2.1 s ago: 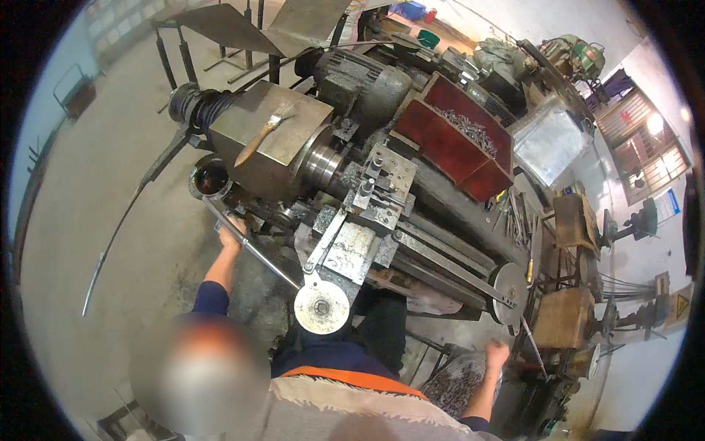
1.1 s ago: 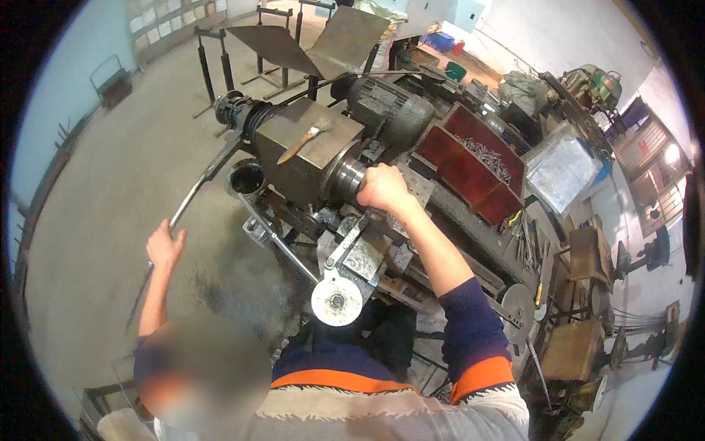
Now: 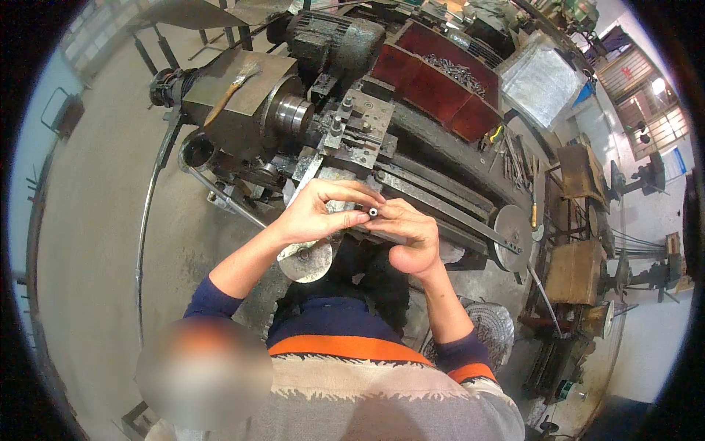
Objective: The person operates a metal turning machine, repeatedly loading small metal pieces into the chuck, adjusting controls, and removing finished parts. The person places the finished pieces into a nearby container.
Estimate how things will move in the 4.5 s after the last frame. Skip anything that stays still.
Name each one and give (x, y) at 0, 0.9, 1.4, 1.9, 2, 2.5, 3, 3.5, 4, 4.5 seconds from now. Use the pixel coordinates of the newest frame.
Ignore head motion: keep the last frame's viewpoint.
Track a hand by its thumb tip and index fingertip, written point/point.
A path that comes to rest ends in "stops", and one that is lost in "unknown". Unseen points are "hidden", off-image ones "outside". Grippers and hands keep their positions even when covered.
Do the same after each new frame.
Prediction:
small hollow metal sleeve: hidden hidden hidden hidden hidden (471, 317) (480, 262) (379, 205) (336, 189) (317, 127)
left hand: (366, 222)/(376, 208) (361, 206)/(362, 199) (270, 179)/(270, 178) (268, 186)/(265, 179) (263, 183)/(260, 176) (247, 176)/(246, 170) (307, 186)/(306, 175) (381, 215)/(369, 214) (335, 198)/(323, 199) (144, 207)/(138, 199)
right hand: (390, 257)/(372, 225) (387, 239)/(372, 213) (463, 118)/(462, 92) (446, 279)/(454, 263) (464, 309)/(473, 299) (464, 324)/(469, 319) (464, 297)/(473, 266) (391, 252)/(383, 221) (359, 223)/(339, 208) (331, 135)/(326, 127)

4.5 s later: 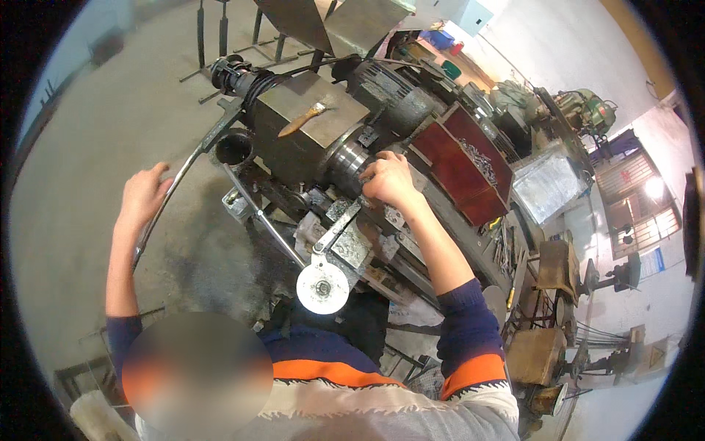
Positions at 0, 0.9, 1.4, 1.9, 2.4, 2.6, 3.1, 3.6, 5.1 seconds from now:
long curved steel clamping lever: (176, 179) (147, 150) (163, 147) stops
steel feed lever with white disc: (264, 224) (264, 224) (264, 224) (264, 224) (264, 224) (271, 224) (272, 232) (275, 235) (249, 267)
steel feed lever with gray disc: (504, 360) (504, 360) (504, 360) (504, 360) (503, 365) (500, 358) (481, 369) stops
left hand: (172, 181)/(168, 170) (120, 174)/(121, 166) (232, 207)/(228, 199) (226, 200)/(227, 198) (214, 195)/(212, 188) (221, 170)/(218, 169) (232, 164)/(227, 165) (236, 167)/(224, 164) (176, 229)/(171, 227)
right hand: (372, 188)/(369, 179) (370, 184)/(365, 176) (459, 270)/(461, 252) (486, 332)/(489, 322) (494, 358)/(506, 348) (497, 364)/(501, 359) (473, 388)/(477, 387) (469, 390)/(472, 393) (472, 378)/(473, 383)

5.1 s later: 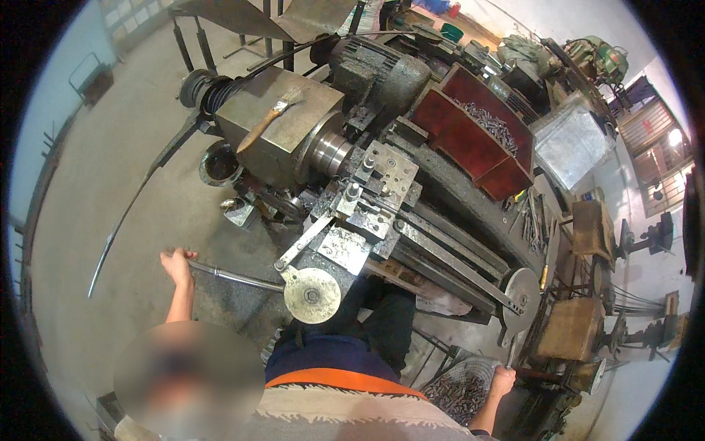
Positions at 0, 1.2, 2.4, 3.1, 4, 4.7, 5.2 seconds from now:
steel feed lever with gray disc: (510, 355) (534, 350) stops
left hand: (180, 248)/(175, 247) (234, 207)/(232, 205) (333, 183)/(330, 175) (300, 190)/(291, 192) (303, 386)/(347, 342) unknown
right hand: (502, 368)/(504, 373) (500, 360)/(509, 355) (488, 339)/(494, 326) (483, 336)/(488, 323) outside outside (512, 286)/(473, 282)

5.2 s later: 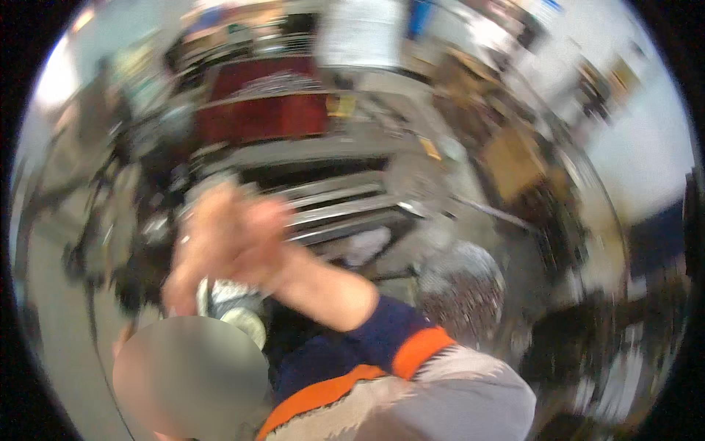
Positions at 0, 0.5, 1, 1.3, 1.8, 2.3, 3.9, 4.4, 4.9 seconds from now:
long curved steel clamping lever: (94, 325) (99, 352) (110, 373) (121, 377) (116, 379) (119, 387) (106, 365) stops
small hollow metal sleeve: hidden hidden (183, 223) (184, 222) (161, 235) (171, 262) (189, 224) hidden hidden
left hand: (139, 333)/(134, 322) (112, 383)/(104, 379) (115, 401)/(126, 408) (132, 400)/(144, 413) (133, 366)/(134, 369) (165, 264)/(184, 263) (113, 392)/(114, 391) (109, 373)/(108, 371) (129, 336)/(122, 328)
right hand: (302, 213)/(280, 239) (261, 177)/(244, 200) (189, 221)/(190, 215) (184, 220)/(188, 213) (180, 241)/(170, 236) (202, 280)/(177, 271) (190, 222)/(189, 217) (258, 180)/(244, 171) (418, 182)/(410, 175)

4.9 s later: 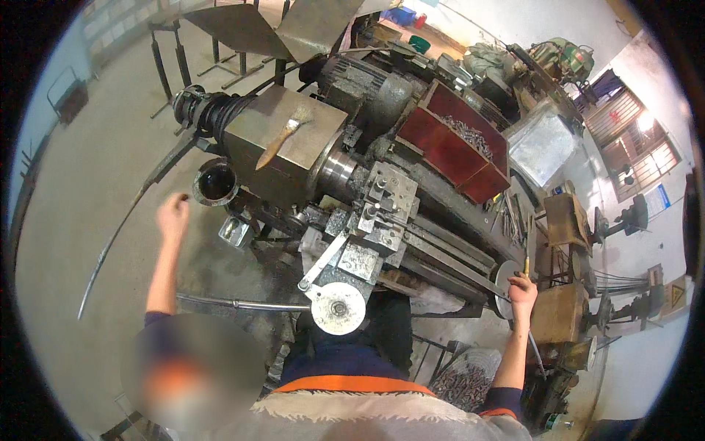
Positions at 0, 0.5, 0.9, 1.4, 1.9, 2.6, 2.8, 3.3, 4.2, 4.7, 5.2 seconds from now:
long curved steel clamping lever: (138, 201) (138, 201) (138, 201) (138, 201) (138, 201) (138, 201) (138, 201) (138, 201) (138, 201) (138, 201) (126, 215)
steel feed lever with white disc: (249, 305) (249, 305) (260, 307) (262, 306) (263, 304) (280, 274) (281, 265) stops
steel feed lever with gray disc: (534, 347) (534, 347) (527, 330) (511, 337) (511, 337) (519, 333) (514, 335) (520, 330) (535, 331) stops
sliding steel tool carriage: (379, 226) (379, 226) (371, 224) (371, 226) (372, 224) (381, 211) (382, 209) (381, 210) (385, 215) stops
left hand: (183, 207)/(182, 195) (214, 235)/(213, 226) (191, 268)/(188, 263) (174, 271)/(176, 270) (175, 260)/(176, 257) (207, 214)/(207, 216) (221, 205)/(215, 201) (216, 203)/(209, 202) (227, 233)/(218, 230) (224, 239)/(221, 231) (117, 226)/(110, 222)
right hand: (513, 287)/(511, 278) (517, 312)/(516, 304) (521, 335)/(526, 330) (502, 359)/(505, 357) (498, 357)/(502, 355) (515, 345)/(518, 350) (505, 354)/(508, 358) (514, 345)/(517, 349) (486, 351)/(493, 345) (514, 309)/(516, 298) (350, 193)/(348, 182)

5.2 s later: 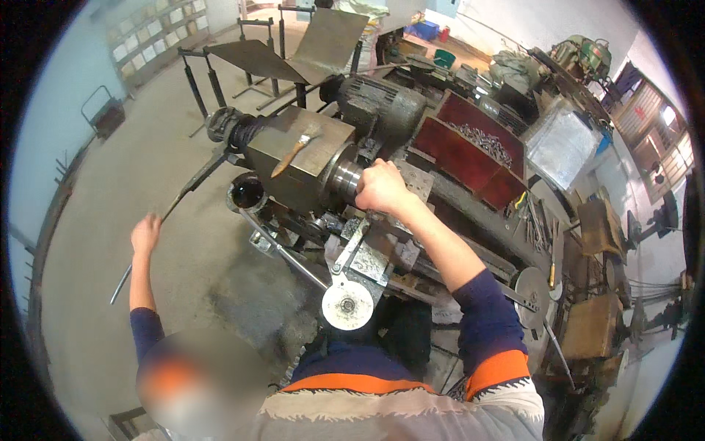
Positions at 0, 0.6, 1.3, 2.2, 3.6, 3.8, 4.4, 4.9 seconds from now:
long curved steel clamping lever: (169, 209) (212, 214) (227, 211) stops
small hollow metal sleeve: (359, 185) (382, 205) (424, 276) (426, 276) (441, 265) (477, 221) hidden hidden
left hand: (160, 218)/(154, 215) (210, 250)/(201, 236) (418, 280)/(424, 272) (416, 278)/(424, 270) (391, 265)/(391, 258) (339, 245)/(338, 240) (310, 235)/(309, 229) (299, 230)/(298, 223)
right hand: (369, 196)/(368, 187) (396, 232)/(386, 212) (431, 312)/(420, 286) (429, 305)/(421, 284) (444, 294)/(437, 274) (479, 243)/(475, 228) (441, 297)/(448, 278) (484, 387)/(490, 380)

